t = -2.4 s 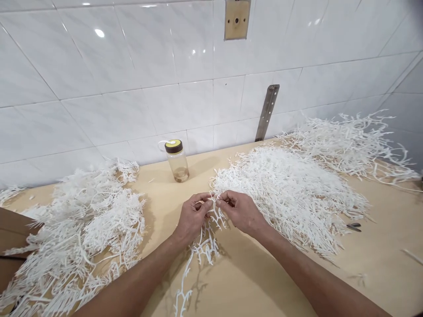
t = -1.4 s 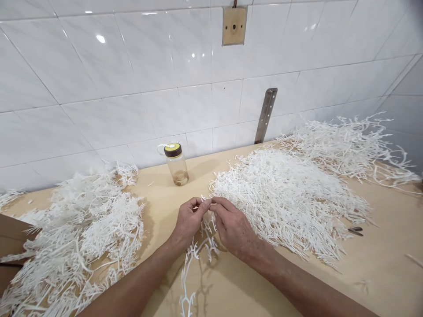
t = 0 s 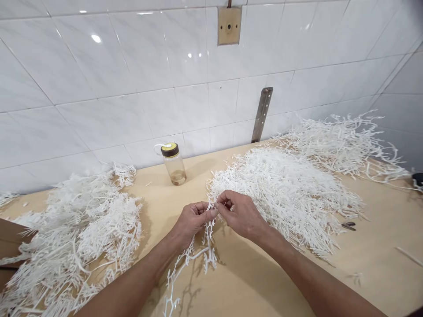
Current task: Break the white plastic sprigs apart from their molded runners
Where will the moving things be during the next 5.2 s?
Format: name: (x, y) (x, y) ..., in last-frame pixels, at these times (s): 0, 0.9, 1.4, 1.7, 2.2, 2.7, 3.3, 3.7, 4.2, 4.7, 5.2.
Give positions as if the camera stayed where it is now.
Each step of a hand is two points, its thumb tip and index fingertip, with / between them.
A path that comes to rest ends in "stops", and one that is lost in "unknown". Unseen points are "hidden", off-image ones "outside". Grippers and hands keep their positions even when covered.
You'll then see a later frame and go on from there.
mostly stripped white plastic runner: (197, 251) (196, 249) (196, 251) (195, 248) (190, 251) (192, 257) (198, 250) (192, 256) (189, 259) (192, 263) (193, 249)
left hand: (220, 211)/(216, 218) (215, 204)/(208, 218) (217, 207)/(212, 209) (214, 203)/(209, 214) (214, 203)/(208, 214) (215, 208)/(209, 217) (212, 205)/(209, 211) (212, 208)/(210, 217) (211, 212)/(206, 223) (214, 213)/(209, 223) (211, 204)/(210, 210)
right hand: (221, 205)/(218, 208) (221, 207)/(220, 211) (221, 207)/(219, 207) (220, 208)/(217, 203) (218, 211)/(214, 208) (220, 206)/(218, 206) (214, 207)/(213, 212) (218, 211)/(217, 219) (217, 215)/(214, 219) (224, 204)/(224, 209) (220, 200)/(220, 205)

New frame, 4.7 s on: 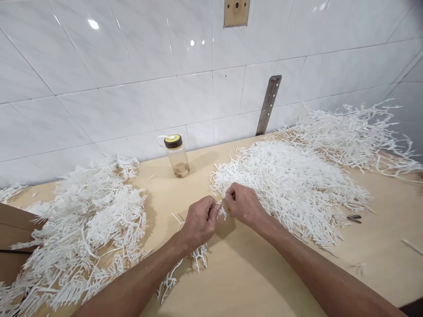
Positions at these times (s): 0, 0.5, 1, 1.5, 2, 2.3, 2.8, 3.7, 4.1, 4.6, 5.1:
mostly stripped white plastic runner: (196, 251) (197, 238) (199, 241) (200, 242) (199, 245) (197, 235) (201, 238) (199, 233) (201, 231) (196, 236) (193, 231)
left hand: (218, 204)/(213, 214) (215, 195)/(213, 202) (218, 198)/(217, 204) (215, 198)/(215, 201) (214, 199)/(212, 204) (210, 192)/(210, 199) (215, 196)/(215, 198) (210, 189)/(208, 198) (207, 187)/(207, 194) (197, 181)/(203, 191) (201, 183)/(202, 191)
right hand: (228, 195)/(227, 200) (224, 191)/(223, 196) (223, 199)/(219, 200) (220, 199)/(218, 203) (221, 198)/(223, 198) (227, 190)/(228, 190) (218, 197)/(218, 203) (222, 191)/(221, 196) (220, 197)/(219, 200) (203, 220)/(206, 222) (200, 245)/(198, 245)

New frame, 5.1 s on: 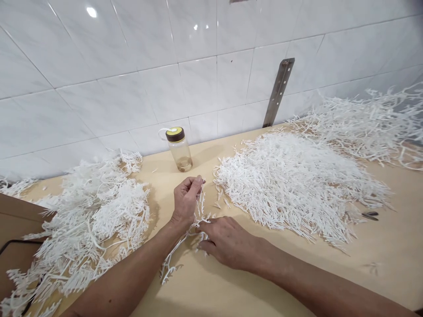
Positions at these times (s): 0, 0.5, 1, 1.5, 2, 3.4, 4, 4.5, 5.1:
mostly stripped white plastic runner: (196, 226) (211, 217) (217, 192) (221, 195) (216, 181) hidden hidden hidden hidden
left hand: (203, 177)/(204, 186) (213, 182)/(214, 191) (216, 184)/(213, 193) (219, 185)/(217, 193) (205, 174)/(211, 179) (226, 189)/(221, 188) (169, 191)/(165, 181) (148, 201)/(153, 194) (140, 183)/(131, 172)
right hand: (203, 240)/(201, 240) (216, 207)/(215, 209) (229, 177)/(224, 180) (224, 180)/(223, 175) (229, 180)/(229, 189) (225, 180)/(222, 169) (206, 210)/(203, 206) (207, 212)/(204, 210) (204, 212)/(203, 211)

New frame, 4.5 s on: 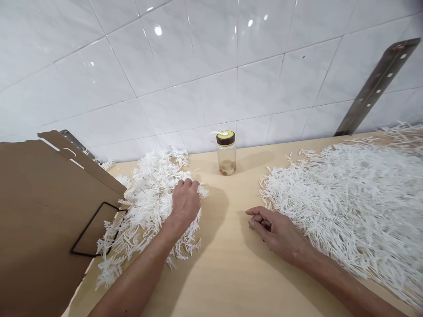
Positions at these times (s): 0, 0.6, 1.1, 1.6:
white plastic runner full of sprigs: hidden hidden (183, 233) (196, 230)
left hand: (193, 194)/(197, 189) (193, 177)/(186, 166) (193, 228)/(195, 227) (236, 237)/(245, 240)
right hand: (252, 221)/(247, 217) (249, 220)/(246, 218) (246, 222)/(244, 220) (222, 250)/(219, 249)

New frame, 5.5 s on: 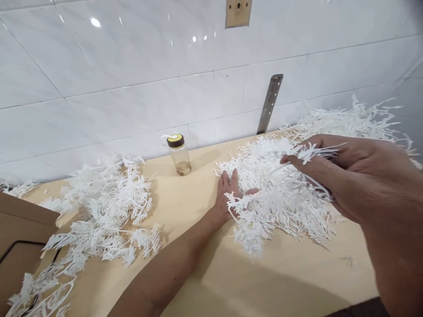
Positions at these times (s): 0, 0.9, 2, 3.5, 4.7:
white plastic runner full of sprigs: (278, 198) (199, 234) (194, 228) (196, 227) (190, 236)
left hand: (251, 193)/(234, 170) (203, 193)/(204, 191) (204, 189)/(201, 195) (202, 188)/(204, 186) (205, 190)/(203, 202)
right hand: (285, 158)/(301, 175) (202, 186)/(204, 186) (213, 188)/(213, 191) (207, 190)/(207, 193) (207, 189)/(203, 192)

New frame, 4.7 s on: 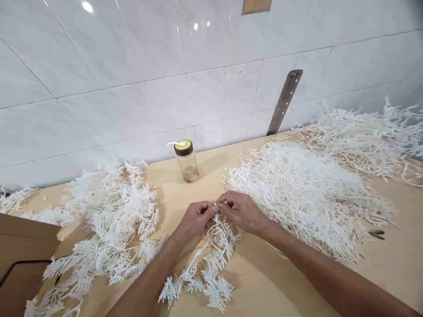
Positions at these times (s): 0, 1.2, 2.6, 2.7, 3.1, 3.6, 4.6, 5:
left hand: (219, 207)/(216, 217) (216, 205)/(216, 209) (220, 207)/(219, 210) stops
right hand: (221, 203)/(216, 206) (223, 203)/(222, 205) (250, 183)/(245, 182) (243, 186)/(239, 186) (225, 203)/(222, 204) (225, 204)/(222, 209) (242, 189)/(241, 194) (232, 198)/(230, 201)

